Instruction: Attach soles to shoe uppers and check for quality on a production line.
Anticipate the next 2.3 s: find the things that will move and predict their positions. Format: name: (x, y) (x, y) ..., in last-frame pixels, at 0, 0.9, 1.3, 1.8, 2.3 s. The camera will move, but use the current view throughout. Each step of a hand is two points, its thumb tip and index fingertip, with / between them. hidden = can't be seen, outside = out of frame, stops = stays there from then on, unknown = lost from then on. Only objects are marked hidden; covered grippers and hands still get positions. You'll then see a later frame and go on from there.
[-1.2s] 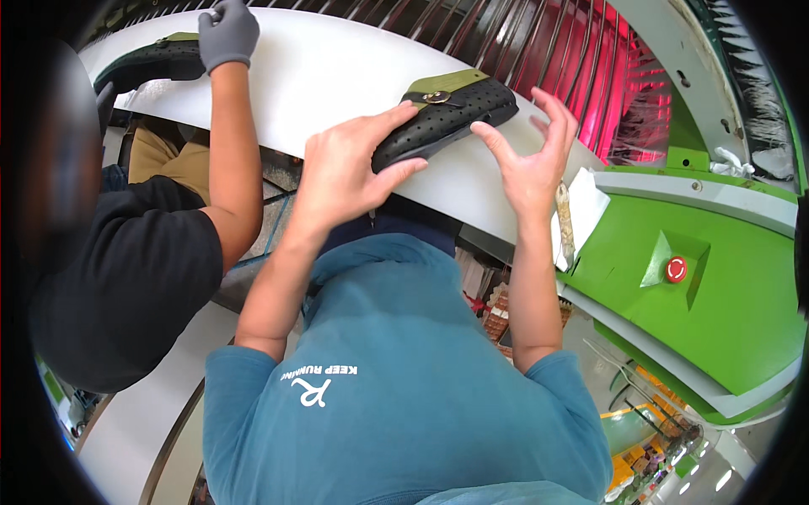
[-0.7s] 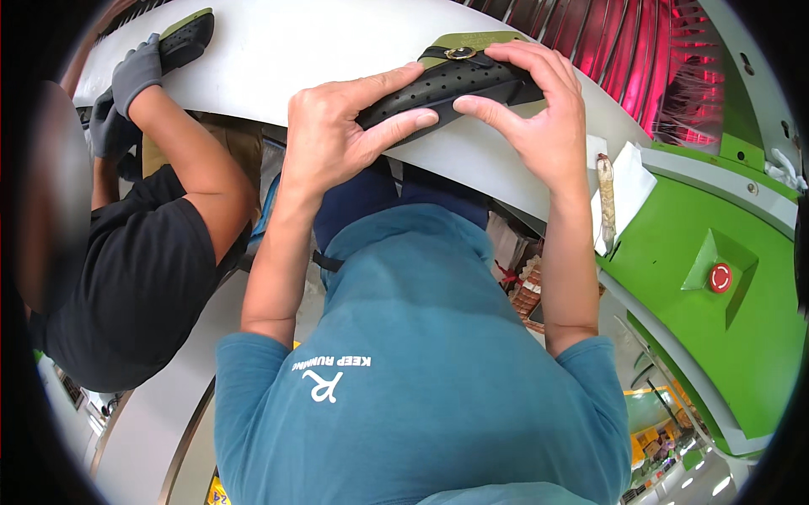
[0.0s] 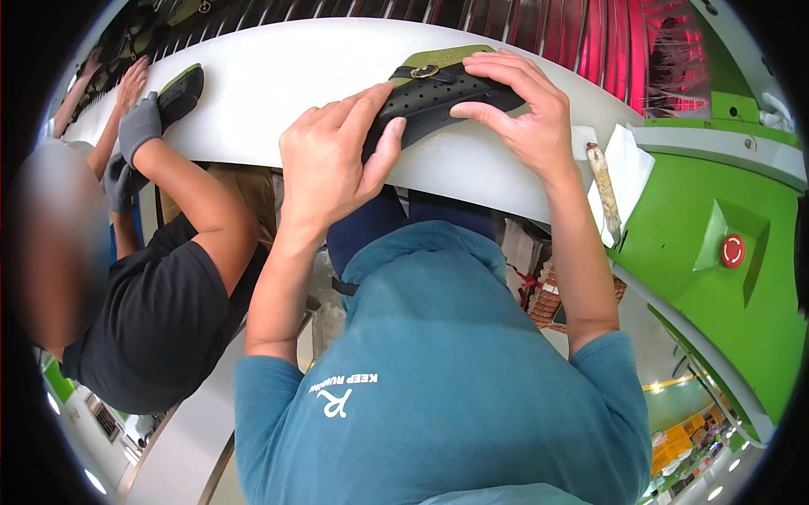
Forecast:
black perforated shoe with olive-green top and buckle: (436, 97) (437, 96) (411, 74) (397, 131) (375, 149)
left hand: (409, 121)/(390, 89) (411, 131)/(383, 81) (388, 102)/(365, 76) (385, 51)/(373, 8) (334, 96)/(354, 47)
right hand: (459, 107)/(472, 67) (482, 112)/(488, 77) (459, 65)/(482, 14) (385, 99)/(404, 17) (576, 166)/(587, 123)

